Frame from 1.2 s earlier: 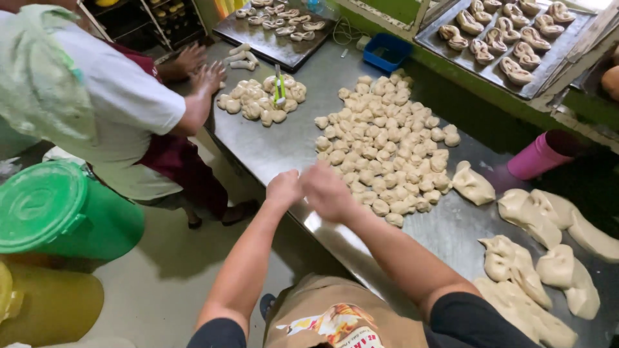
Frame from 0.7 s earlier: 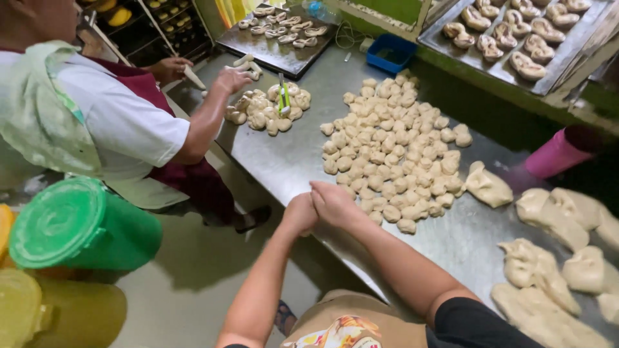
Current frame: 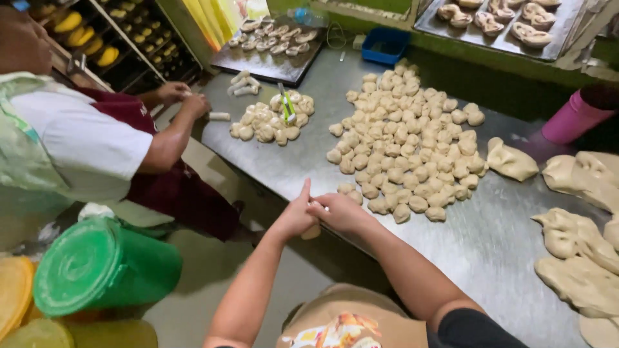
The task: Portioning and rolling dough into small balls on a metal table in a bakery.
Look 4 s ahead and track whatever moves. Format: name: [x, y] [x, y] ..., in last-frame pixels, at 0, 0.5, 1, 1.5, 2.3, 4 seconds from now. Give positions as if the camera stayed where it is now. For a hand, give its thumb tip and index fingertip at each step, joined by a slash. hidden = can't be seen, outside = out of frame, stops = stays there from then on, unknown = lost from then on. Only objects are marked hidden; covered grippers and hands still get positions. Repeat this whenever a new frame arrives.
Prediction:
large dough chunk: [511, 160] [511, 160] [511, 160] [511, 160] [511, 160] [506, 143]
small dough piece: [310, 230] [311, 219] [312, 209] [309, 207] [304, 204] hidden
left hand: [321, 217]/[304, 182] [325, 215]/[314, 215] [314, 224]/[301, 186] [312, 202]/[310, 208] [312, 206]/[306, 193] [306, 342]/outside
right hand: [315, 200]/[311, 197] [319, 207]/[331, 216] [308, 205]/[307, 202] [302, 189]/[308, 205] [307, 201]/[298, 196] [515, 132]/[516, 126]

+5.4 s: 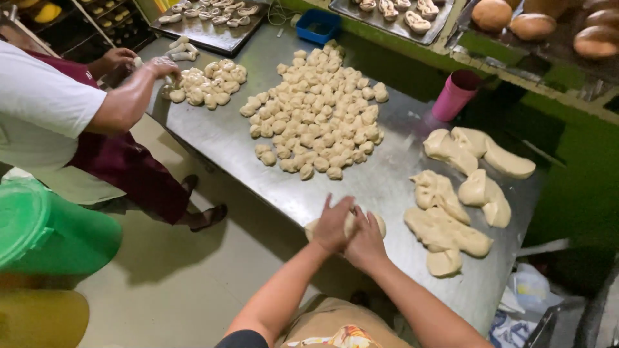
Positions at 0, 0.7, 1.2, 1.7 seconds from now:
large dough chunk: [346, 226] [336, 207] [337, 205] [310, 201]
left hand: [361, 219]/[355, 197] [340, 205]/[327, 183] [314, 214]/[313, 207] [364, 225]/[383, 182]
right hand: [336, 242]/[340, 216] [339, 208]/[356, 188] [372, 225]/[382, 207] [363, 206]/[363, 209]

